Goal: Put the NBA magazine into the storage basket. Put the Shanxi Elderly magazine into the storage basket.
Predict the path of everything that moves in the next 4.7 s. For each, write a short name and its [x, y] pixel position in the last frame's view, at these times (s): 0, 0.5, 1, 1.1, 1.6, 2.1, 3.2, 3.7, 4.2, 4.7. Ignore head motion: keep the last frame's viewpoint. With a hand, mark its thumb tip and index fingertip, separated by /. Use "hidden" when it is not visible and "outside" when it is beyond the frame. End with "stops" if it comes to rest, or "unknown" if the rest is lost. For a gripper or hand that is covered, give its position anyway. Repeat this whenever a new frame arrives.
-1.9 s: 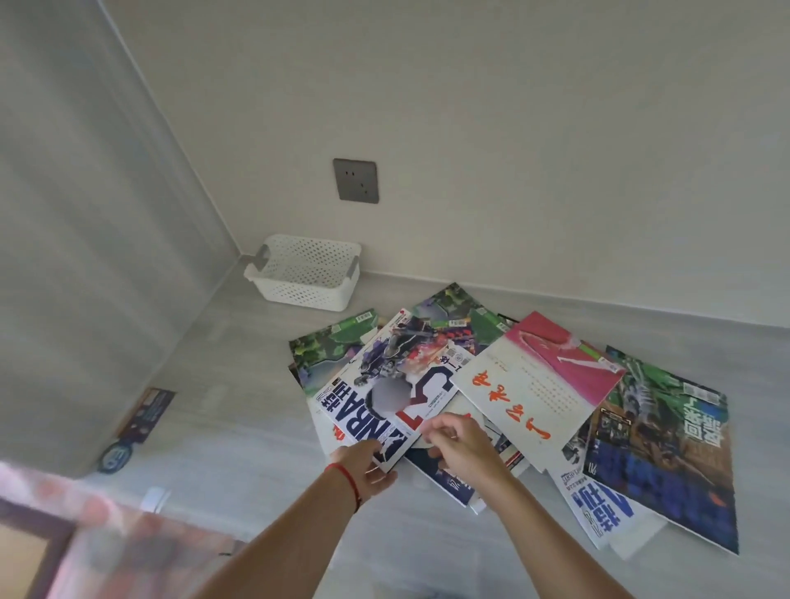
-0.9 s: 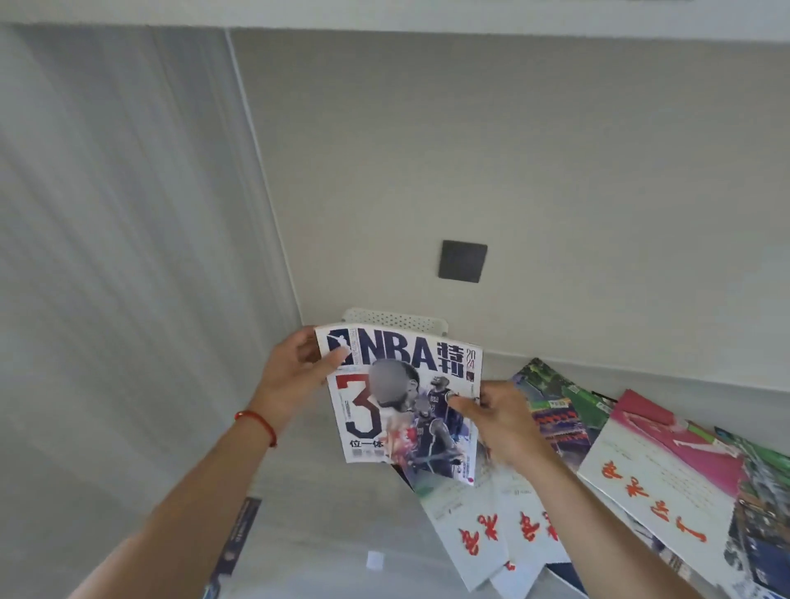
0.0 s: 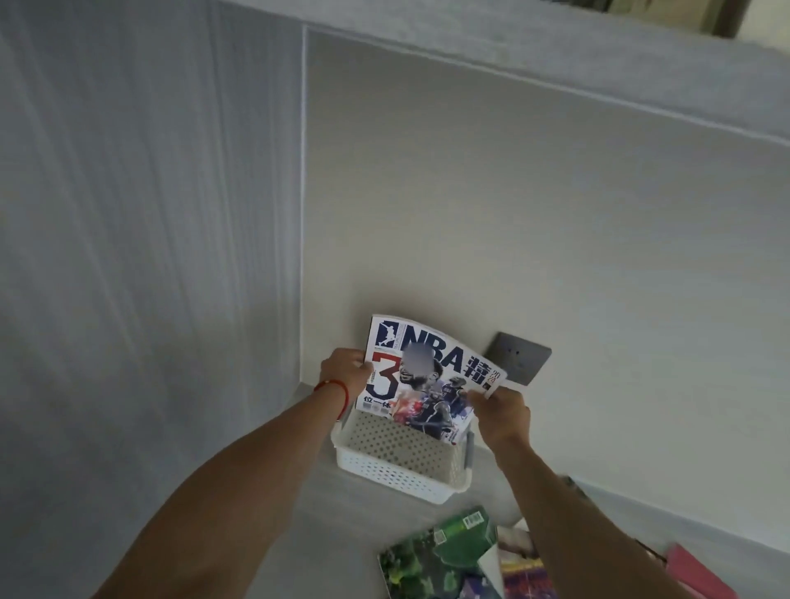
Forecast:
pink and white Shanxi Elderly magazine: [697, 577] [697, 577] [697, 577] [697, 577] [697, 577] outside outside [465, 549] [431, 386] [421, 387]
left hand: [369, 364]/[374, 364] [370, 362]/[371, 370] [377, 381]/[376, 368] [376, 389]/[365, 368] [501, 570]/[514, 552] outside outside [368, 534]/[386, 511] [370, 368]/[379, 362] [368, 369]/[362, 366]
right hand: [472, 394]/[469, 395] [480, 390]/[476, 390] [473, 422]/[481, 397] [477, 434]/[477, 414] outside outside outside [517, 532]/[510, 510] [493, 397]/[488, 397] [479, 402]/[470, 411]

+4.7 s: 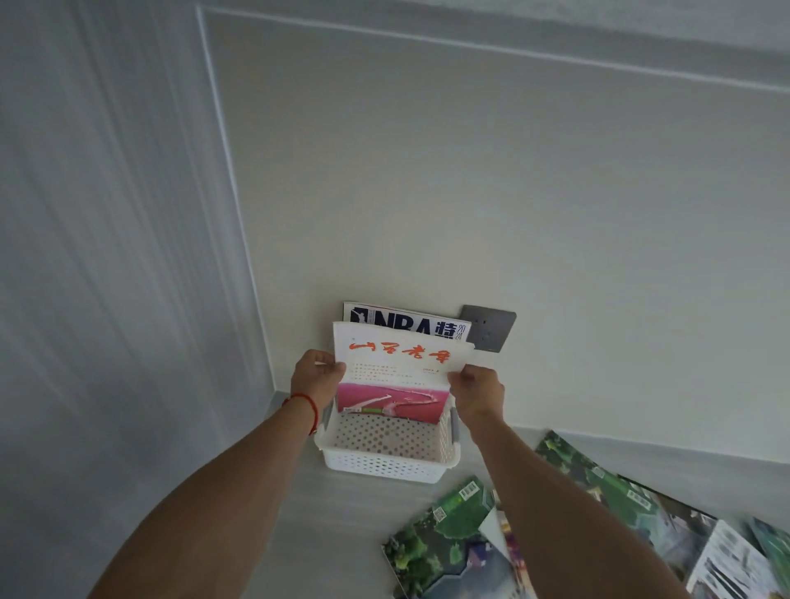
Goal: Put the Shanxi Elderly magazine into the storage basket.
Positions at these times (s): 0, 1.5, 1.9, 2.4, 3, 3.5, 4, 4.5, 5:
pink and white Shanxi Elderly magazine: [396, 373] [369, 344] [369, 344] [369, 344] [369, 344] [369, 344] [369, 344] hidden hidden
purple and white Shanxi Elderly magazine: [516, 558] [530, 573] [521, 598] [482, 565] [429, 420] [403, 357] [397, 369] stops
green and white Shanxi Elderly magazine: [454, 558] [454, 558] [454, 558] [454, 558] [454, 558] [454, 558] [454, 558] [454, 558] outside
left hand: [340, 366]/[334, 364] outside/[545, 574] outside [596, 555]/[603, 546] [430, 489]/[430, 469] [339, 362]/[345, 365] [342, 360]/[338, 359] [337, 383]/[329, 370] outside
right hand: [455, 377]/[448, 387] outside outside [618, 585]/[624, 588] [552, 465]/[543, 468] [463, 368]/[458, 377] [455, 377]/[448, 380] [470, 405]/[464, 385] outside/[500, 586]

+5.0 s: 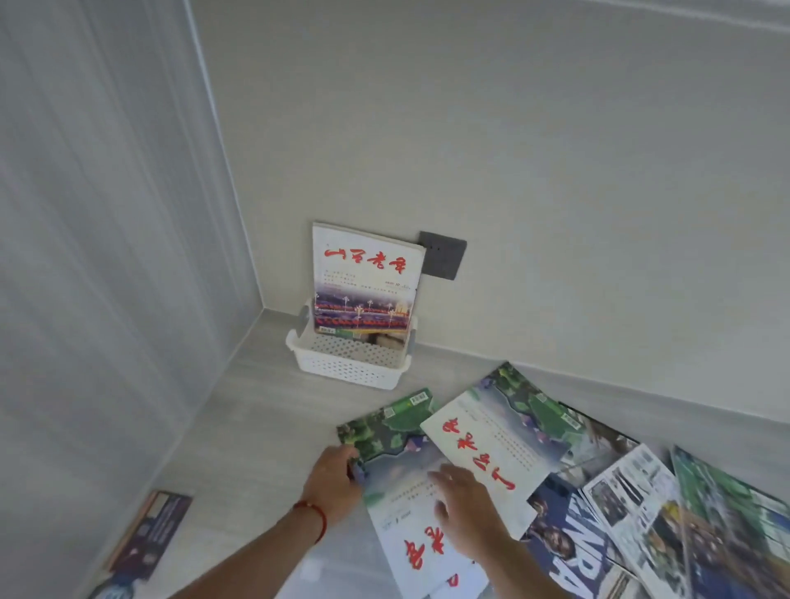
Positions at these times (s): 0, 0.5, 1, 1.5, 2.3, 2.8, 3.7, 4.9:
green and white Shanxi Elderly magazine: [405, 488] [419, 537] [381, 551] [411, 456] [341, 325] [341, 275] [348, 284] [339, 303]
green and white Shanxi Elderly magazine: [504, 432] [504, 432] [504, 432] [504, 432] [504, 432] [504, 432] [504, 432] [429, 522]
left hand: [357, 477]/[359, 470] [380, 538]/[366, 528] [379, 460]/[388, 442] [332, 442]/[286, 406] [295, 341]/[307, 329] [305, 288]/[307, 301] [327, 289]/[319, 282] [370, 523]/[343, 489]
right hand: [437, 497]/[428, 468] [458, 571]/[434, 529] [425, 480]/[406, 425] [461, 455]/[463, 454] [408, 340]/[412, 346] [409, 298]/[404, 308] [400, 321]/[407, 292] [415, 515]/[437, 455]

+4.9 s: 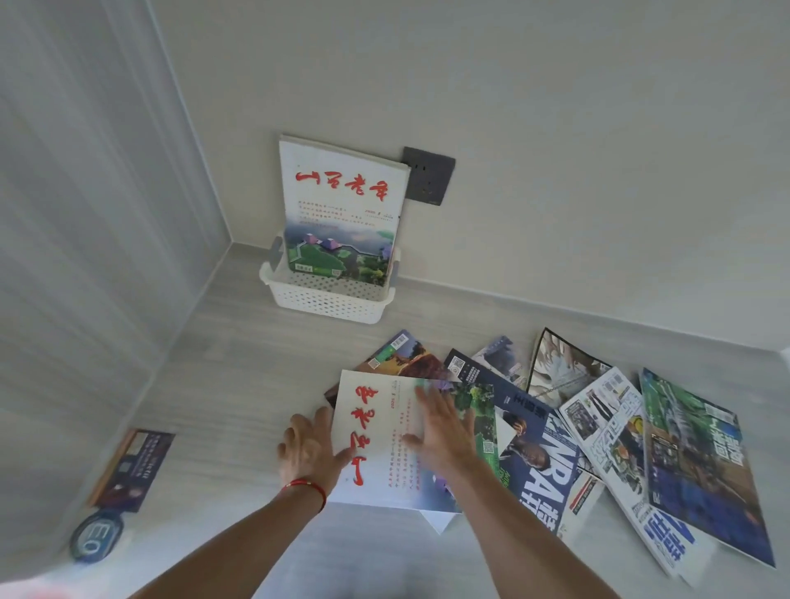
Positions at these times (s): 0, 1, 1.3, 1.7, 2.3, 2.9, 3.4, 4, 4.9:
green and white Shanxi Elderly magazine: [413, 442] [393, 504] [393, 497] [364, 328] [334, 200] [335, 223] [340, 213] stops
brown and white Shanxi Elderly magazine: [397, 362] [397, 362] [397, 362] [397, 362] [397, 362] [397, 362] [397, 362] [405, 413] [364, 382]
left hand: [356, 446]/[328, 417] [341, 452]/[328, 428] [337, 445]/[321, 431] [304, 354]/[312, 338] [274, 207]/[281, 210] [286, 225]/[285, 228] [300, 243]/[308, 203] [334, 417]/[344, 385] [318, 369]/[324, 349]
right hand: [400, 437]/[421, 382] [388, 486]/[422, 415] [406, 446]/[401, 424] [408, 324]/[411, 301] [387, 201]/[387, 202] [402, 231]/[393, 235] [388, 242]/[392, 217] [414, 411]/[442, 366] [417, 392]/[420, 380]

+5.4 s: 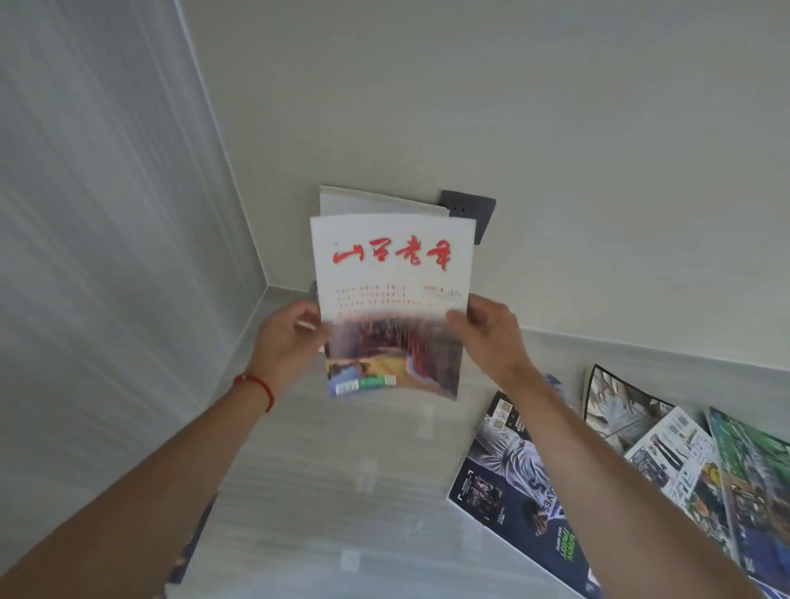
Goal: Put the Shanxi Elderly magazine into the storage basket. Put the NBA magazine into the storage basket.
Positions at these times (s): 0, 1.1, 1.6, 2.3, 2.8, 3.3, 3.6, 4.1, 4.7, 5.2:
brown and white Shanxi Elderly magazine: [393, 305] [378, 261] [371, 260] [371, 260] [371, 260] [371, 260] [371, 260] [371, 260] [371, 260] hidden
white NBA magazine with blue title: [691, 482] [691, 482] [691, 482] [629, 510] [553, 527] [506, 488] [437, 387] [376, 238] [377, 271] [374, 259]
left hand: [328, 328]/[325, 327] [329, 271]/[318, 259] [427, 390]/[443, 367] [580, 478]/[566, 436] [521, 502]/[488, 465] [475, 469]/[478, 460] [390, 370]/[393, 363] [313, 246]/[316, 247] [318, 268]/[320, 268] [330, 309]/[331, 285]
right hand: [453, 314]/[452, 325] [434, 293]/[429, 277] [570, 447]/[564, 421] [595, 574]/[576, 520] [596, 584]/[583, 590] [569, 507]/[590, 480] [510, 393]/[506, 382] [446, 239]/[439, 243] [437, 275]/[431, 282] [467, 348]/[456, 334]

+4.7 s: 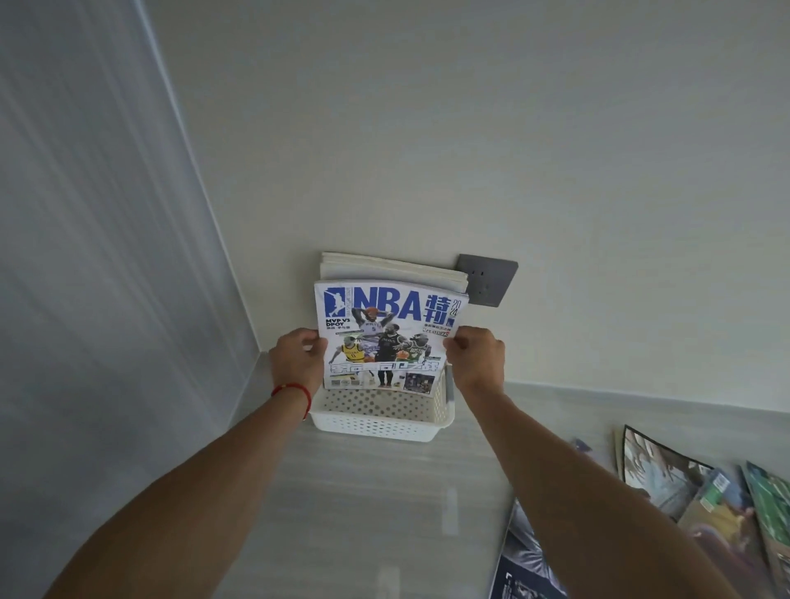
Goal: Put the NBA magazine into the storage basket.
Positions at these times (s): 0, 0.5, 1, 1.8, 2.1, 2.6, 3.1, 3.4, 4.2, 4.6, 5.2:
NBA magazine with green and brown cover: [772, 519] [772, 519] outside outside outside outside [436, 484] [398, 321] [386, 342] [393, 339] [430, 352]
left hand: [321, 339]/[322, 338] [338, 391]/[338, 361] [569, 593]/[586, 556] outside/[624, 532] outside/[563, 558] outside/[555, 589] [373, 456]/[395, 440] [316, 320]/[327, 290] [323, 341]/[323, 320] [335, 399]/[327, 370] [582, 596]/[591, 573]
right hand: [454, 342]/[447, 349] [494, 427]/[480, 409] [773, 594]/[784, 565] outside outside outside [517, 503]/[522, 518] [485, 342]/[478, 347] [440, 354]/[444, 339] [493, 424]/[493, 397] [695, 584]/[725, 555]

